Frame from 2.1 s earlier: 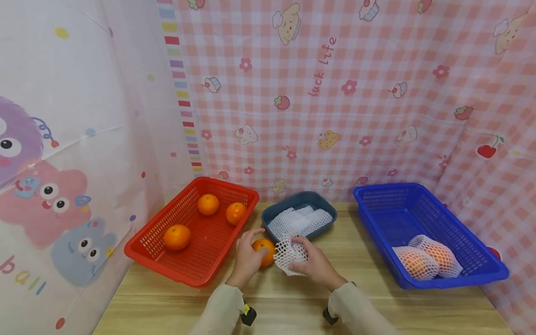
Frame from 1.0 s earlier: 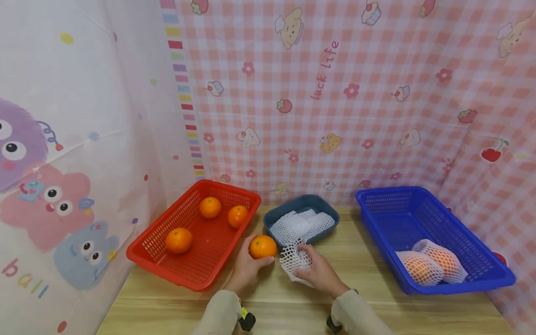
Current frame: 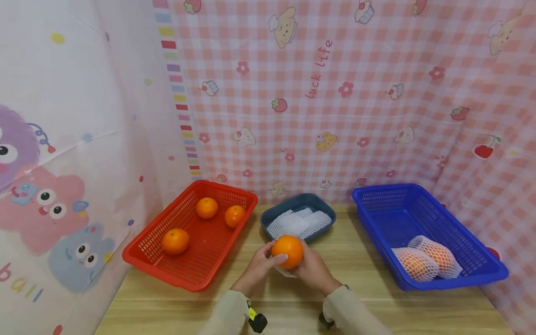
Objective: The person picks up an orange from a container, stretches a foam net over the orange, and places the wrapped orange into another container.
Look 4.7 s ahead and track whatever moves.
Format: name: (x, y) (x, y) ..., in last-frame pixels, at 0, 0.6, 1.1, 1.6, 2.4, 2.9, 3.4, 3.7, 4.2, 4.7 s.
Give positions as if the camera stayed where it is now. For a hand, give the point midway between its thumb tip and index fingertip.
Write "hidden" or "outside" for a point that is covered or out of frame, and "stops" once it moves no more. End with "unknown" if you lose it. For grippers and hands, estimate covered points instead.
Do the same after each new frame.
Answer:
orange: (287, 252) (284, 256) (278, 255) (282, 250) (273, 244) (273, 247) (278, 262) (280, 264) (285, 266) (288, 264)
white foam net: (290, 271) (298, 255) (284, 247) (283, 246) (275, 243) (273, 248) (278, 263) (280, 265) (284, 266) (286, 264)
left hand: (282, 243) (283, 248) (276, 242) (275, 242) (269, 236) (267, 240) (277, 249) (279, 250) (273, 245) (251, 226)
right hand: (287, 249) (295, 244) (288, 248) (293, 241) (284, 253) (287, 251) (277, 258) (278, 261) (282, 262) (283, 260)

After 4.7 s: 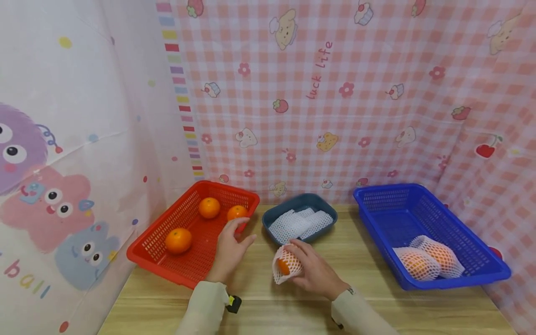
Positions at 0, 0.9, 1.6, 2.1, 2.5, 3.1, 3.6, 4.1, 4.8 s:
orange: (289, 263) (306, 244) (356, 209) (385, 198) (392, 214) (391, 232) stops
white foam net: (287, 263) (304, 244) (354, 209) (382, 198) (390, 214) (389, 231) (393, 232) stops
left hand: (253, 225) (238, 232) stops
right hand: (285, 259) (302, 241) (349, 208) (377, 197) (385, 211) (380, 229) (380, 219) (369, 225) (372, 234)

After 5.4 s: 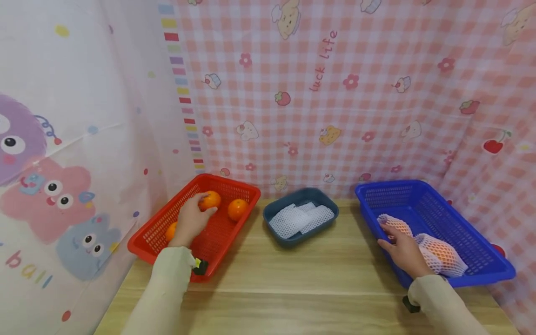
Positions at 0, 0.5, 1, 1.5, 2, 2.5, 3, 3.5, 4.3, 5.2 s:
orange: (173, 233) (173, 233) (187, 231) (189, 231) (198, 218) (231, 211) (261, 232) (263, 242) (263, 247) (261, 248)
left hand: (214, 200) (189, 207) (192, 222) (194, 226) (204, 213) (235, 206) (264, 225) (265, 237) (263, 238) (241, 228)

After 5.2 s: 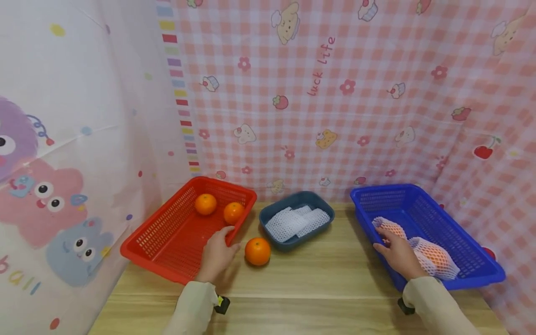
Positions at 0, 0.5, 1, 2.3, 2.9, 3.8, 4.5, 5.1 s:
white foam net: (282, 224) (282, 224) (283, 224) (287, 207) (290, 221) (283, 240) (284, 249) (282, 248)
left hand: (237, 231) (234, 231) (234, 231) (234, 231) (234, 231) (277, 231) (277, 239) (277, 244)
right hand: (369, 233) (336, 217) (295, 213) (297, 207) (297, 222) (288, 242) (280, 223) (288, 238)

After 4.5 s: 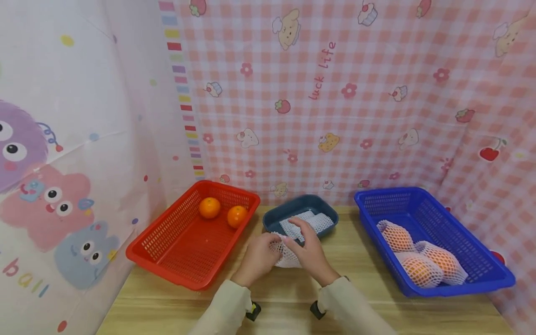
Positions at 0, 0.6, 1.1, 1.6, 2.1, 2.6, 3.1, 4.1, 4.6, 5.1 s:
orange: hidden hidden hidden hidden (263, 255) (263, 251) (265, 229) (289, 241) (287, 249) (283, 251)
white foam net: (287, 252) (285, 251) (288, 250) (288, 254) (290, 259) (292, 260) (291, 259) (293, 264) (295, 260) (288, 260)
left hand: (281, 242) (280, 247) (279, 246) (281, 239) (264, 234) (265, 244) (267, 223) (288, 234) (286, 241) (284, 244)
right hand: (283, 226) (291, 241) (287, 238) (286, 247) (289, 248) (292, 248) (291, 247) (293, 242) (296, 236) (290, 239)

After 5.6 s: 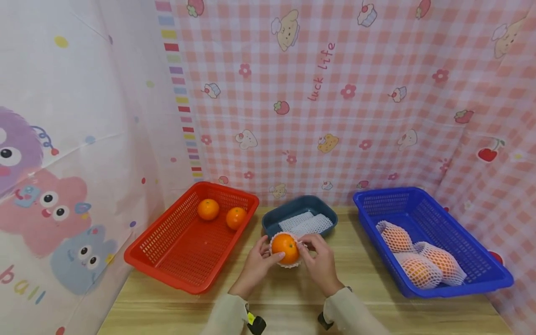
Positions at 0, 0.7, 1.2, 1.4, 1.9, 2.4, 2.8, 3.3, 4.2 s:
orange: (284, 248) (280, 251) (276, 247) (276, 248) (282, 258) (282, 261) (287, 260) (297, 265) (324, 258)
white foam net: (286, 253) (282, 248) (277, 248) (276, 250) (282, 259) (281, 262) (286, 261) (296, 265) (323, 258)
left hand: (275, 239) (275, 240) (272, 239) (271, 239) (277, 247) (277, 249) (272, 243) (247, 228) (239, 234)
right hand: (295, 240) (289, 242) (277, 253) (286, 248) (279, 253) (277, 256) (281, 256) (291, 259) (318, 251)

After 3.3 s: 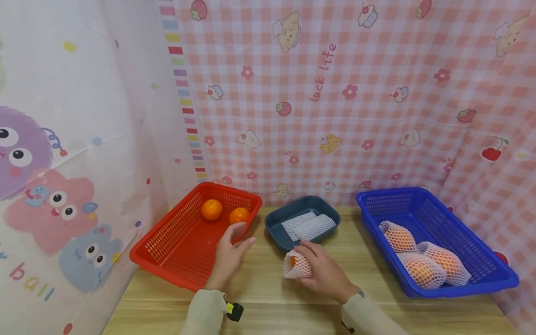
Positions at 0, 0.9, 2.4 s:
orange: (300, 264) (327, 257) (424, 222)
white foam net: (298, 264) (325, 257) (420, 221)
left hand: (250, 228) (242, 234) (240, 234)
right hand: (293, 258) (320, 251) (411, 216)

